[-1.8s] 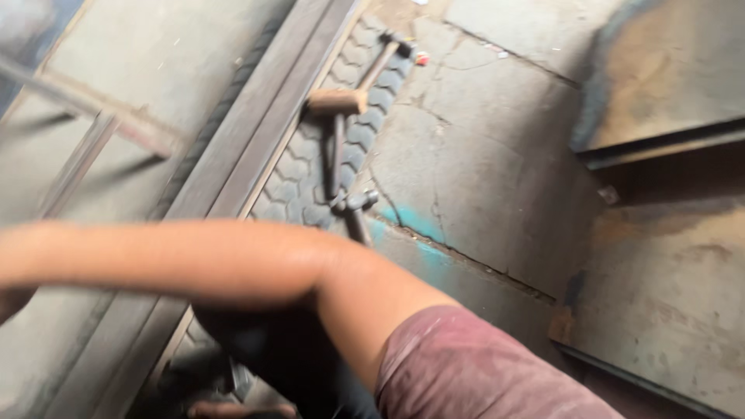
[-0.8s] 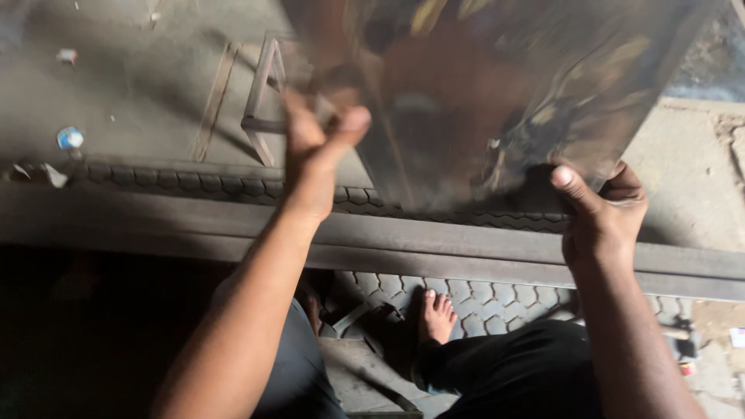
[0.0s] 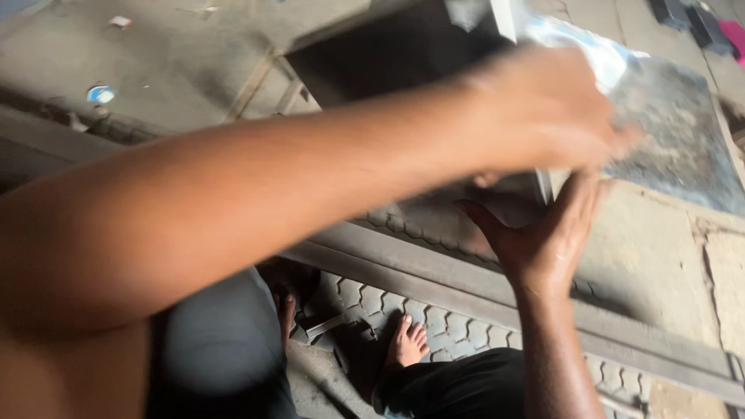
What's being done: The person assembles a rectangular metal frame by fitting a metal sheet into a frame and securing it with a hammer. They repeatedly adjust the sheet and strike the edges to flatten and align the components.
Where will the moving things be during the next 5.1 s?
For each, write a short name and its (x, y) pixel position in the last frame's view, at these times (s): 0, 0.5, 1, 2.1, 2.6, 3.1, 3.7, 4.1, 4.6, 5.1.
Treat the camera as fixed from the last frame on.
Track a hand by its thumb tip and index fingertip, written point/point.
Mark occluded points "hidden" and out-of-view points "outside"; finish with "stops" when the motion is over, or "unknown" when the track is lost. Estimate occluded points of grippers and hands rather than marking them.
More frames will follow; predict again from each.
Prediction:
folded sheet metal panel: (431, 105) (460, 177) (463, 204) (445, 217) (447, 224) (449, 219) (441, 208) (447, 210) (426, 212) (443, 117)
left hand: (623, 133)/(538, 146) (403, 122)/(333, 17) (395, 155)/(378, 180) (394, 139)/(399, 148) (453, 161)/(444, 109) (467, 195)/(430, 144) (420, 184)/(383, 97) (401, 172)/(388, 141) (321, 124)/(334, 152) (398, 137)/(385, 103)
right hand: (471, 212)/(577, 160) (491, 236)/(497, 227) (470, 247)/(476, 242) (485, 273)/(501, 235) (455, 177)/(488, 151) (484, 157)/(491, 165) (471, 198)/(508, 157) (510, 218)/(533, 181) (514, 223)/(533, 193) (547, 272)/(658, 192)

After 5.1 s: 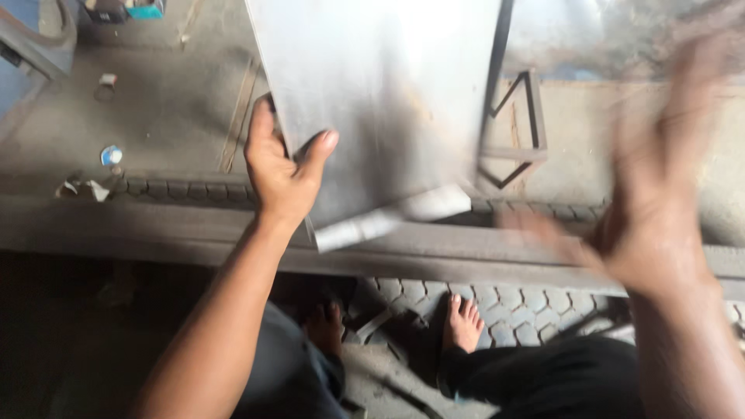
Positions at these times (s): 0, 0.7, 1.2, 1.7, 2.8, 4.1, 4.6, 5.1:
folded sheet metal panel: (378, 99) (452, 141) (422, 150) (427, 172) (390, 173) (374, 175) (366, 175) (367, 180)
long steel rail: (384, 254) (384, 254) (426, 247) (414, 241) (404, 248) stops
left hand: (338, 133)/(315, 103) (384, 233)/(337, 190) (426, 283)/(395, 220) (411, 252)/(370, 216) (382, 303)/(373, 298) (357, 231)/(349, 233) (361, 233)/(360, 238) (476, 335)/(471, 332)
right hand: (526, 232)/(605, 116) (557, 134)/(613, 121) (512, 145)/(550, 117) (498, 157)/(529, 139) (445, 174)/(465, 165) (438, 167)/(456, 158) stops

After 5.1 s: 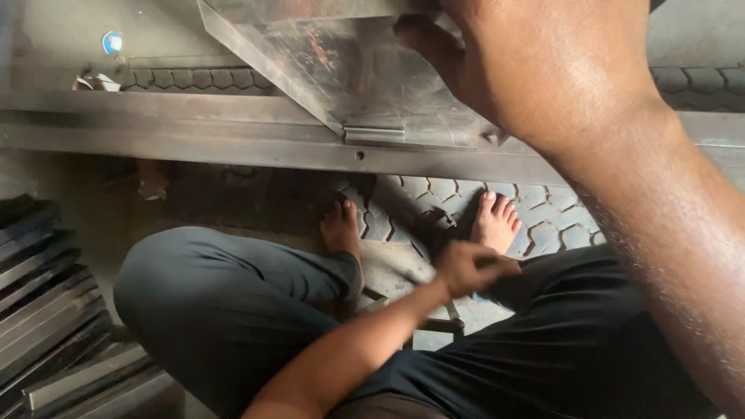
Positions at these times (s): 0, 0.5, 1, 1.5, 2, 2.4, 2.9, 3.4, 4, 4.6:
folded sheet metal panel: (384, 70) (391, 88) (390, 73) (397, 64) (389, 70) (405, 76) (388, 68) (513, 92) stops
small shiny metal strip: (374, 134) (374, 134) (374, 134) (374, 134) (370, 143) (373, 140) (362, 140) (432, 163) (503, 185) (378, 186)
flat steel chisel: hidden hidden (366, 225) (346, 152) (364, 156) (369, 152) (355, 151) (331, 161) (510, 206) (358, 215)
left hand: (504, 256)/(500, 251) (383, 180)/(365, 169) (356, 208)/(345, 202) (371, 143)/(349, 138) (382, 146)/(358, 142) (386, 142)/(353, 144) (379, 144)/(351, 150) (335, 157)/(309, 178) (492, 180)/(460, 183) (411, 182)/(382, 187)
right hand: (420, 31)/(447, 17) (394, 35)/(440, 5) (411, 21)/outside (425, 28)/outside (419, 23)/outside (424, 24)/outside (409, 36)/outside (698, 79)/(698, 79) (546, 323)/(552, 336) (599, 303)/(607, 320)

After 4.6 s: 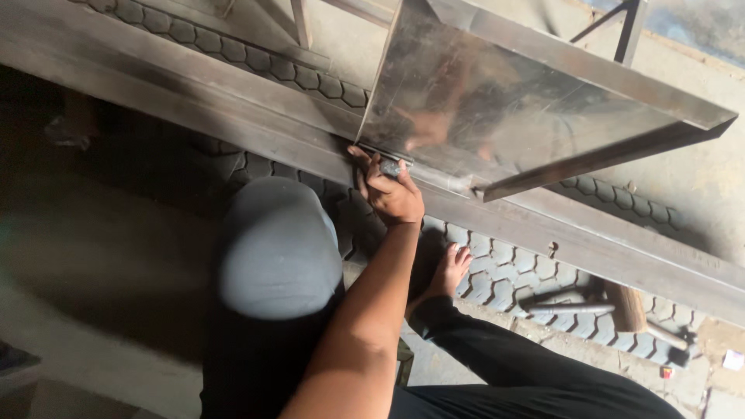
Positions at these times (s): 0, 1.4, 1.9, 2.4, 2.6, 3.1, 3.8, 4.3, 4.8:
folded sheet metal panel: (501, 99) (501, 99) (501, 99) (426, 83) (416, 87) (431, 95) (447, 97) (452, 107) (461, 106)
ball-peen hammer: hidden (467, 290) (428, 258) (421, 286) stops
small shiny metal strip: (387, 154) (366, 152) (365, 153) (377, 154) (394, 153) (376, 150) (375, 152) (371, 143) (405, 156)
flat steel chisel: (389, 169) (366, 175) (356, 174) (363, 172) (372, 177) (390, 180) (431, 194) (366, 164) (377, 182)
left hand: (403, 161)/(376, 160) (381, 162)/(357, 164) (375, 164)/(347, 166) (380, 165)/(354, 162) (388, 167)/(368, 158) (402, 185)/(359, 149) (438, 191)/(406, 149) (381, 162)/(339, 135) (403, 163)/(388, 164)
right hand: (522, 293)/(523, 308) (475, 312)/(507, 335) (428, 285)/(459, 241) (536, 95)/(619, 29) (551, 94)/(605, 69) (552, 103)/(603, 80) (561, 113)/(602, 90) (563, 121)/(605, 94) (562, 125)/(604, 100)

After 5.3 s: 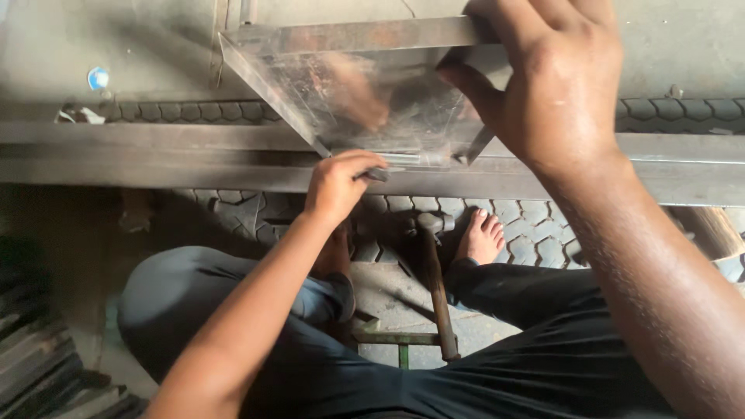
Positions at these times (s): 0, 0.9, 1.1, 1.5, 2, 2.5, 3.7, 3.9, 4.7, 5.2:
folded sheet metal panel: (378, 87) (344, 67) (344, 67) (344, 67) (344, 67) (344, 67) (382, 89) (373, 95) (358, 69) (358, 69)
ball-peen hammer: (436, 282) (436, 282) (444, 288) (477, 299) (454, 223) (470, 300) (407, 289) (407, 289) (407, 289) (457, 300)
small shiny metal strip: (393, 159) (383, 159) (385, 158) (382, 154) (381, 159) (379, 156) (397, 160) (411, 159) (406, 159) (410, 154)
flat steel chisel: (376, 175) (391, 162) (393, 159) (390, 154) (389, 157) (382, 157) (383, 171) (393, 178) (421, 170) (427, 166)
left hand: (375, 178)/(384, 163) (393, 167)/(390, 154) (394, 169)/(390, 154) (394, 163)/(389, 147) (391, 165)/(387, 150) (387, 163)/(382, 151) (385, 174)/(387, 158) (398, 183)/(408, 163) (410, 173)/(413, 162) (417, 173)/(419, 158)
right hand: (467, 77)/(487, 36) (424, 233)/(440, 204) (417, 282)/(460, 244) (448, 294)/(454, 290) (437, 248)/(437, 258) (437, 283)/(450, 292) (484, 93)/(491, 73) (476, 101)/(490, 94) (445, 286)/(438, 283) (435, 301)/(440, 303)

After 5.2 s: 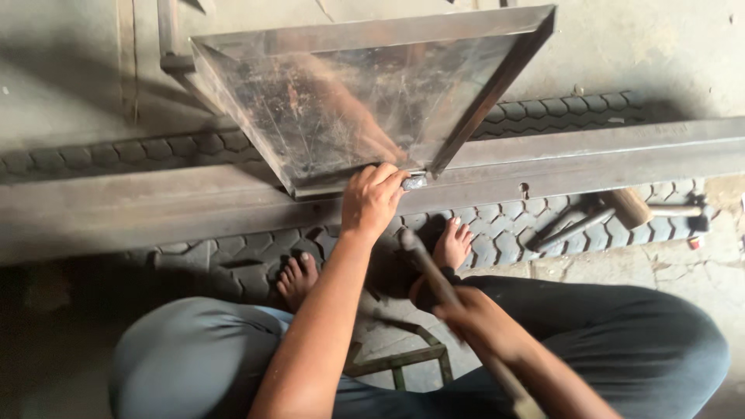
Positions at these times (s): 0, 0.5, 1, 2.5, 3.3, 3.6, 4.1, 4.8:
folded sheet metal panel: (367, 99) (367, 99) (367, 99) (387, 120) (353, 138) (350, 141) (348, 129) (384, 116)
ball-peen hammer: (456, 308) (529, 249) (475, 320) (388, 307) stops
small shiny metal strip: (407, 175) (408, 174) (415, 182) (432, 182) (447, 199) (449, 197) (437, 189) (402, 245)
left hand: (404, 190)/(407, 176) (403, 189)/(404, 180) (406, 192)/(408, 179) (347, 242)/(340, 237) (440, 185)/(367, 193) (433, 163)/(361, 193) (428, 175)/(364, 182) (392, 240)/(333, 227)
right hand: (441, 315)/(442, 315) (507, 304)/(494, 301) (448, 311)/(453, 314) (478, 130)/(465, 110) (484, 150)/(479, 135) (486, 150)/(481, 140) (485, 135)/(476, 123) (476, 129)/(465, 113)

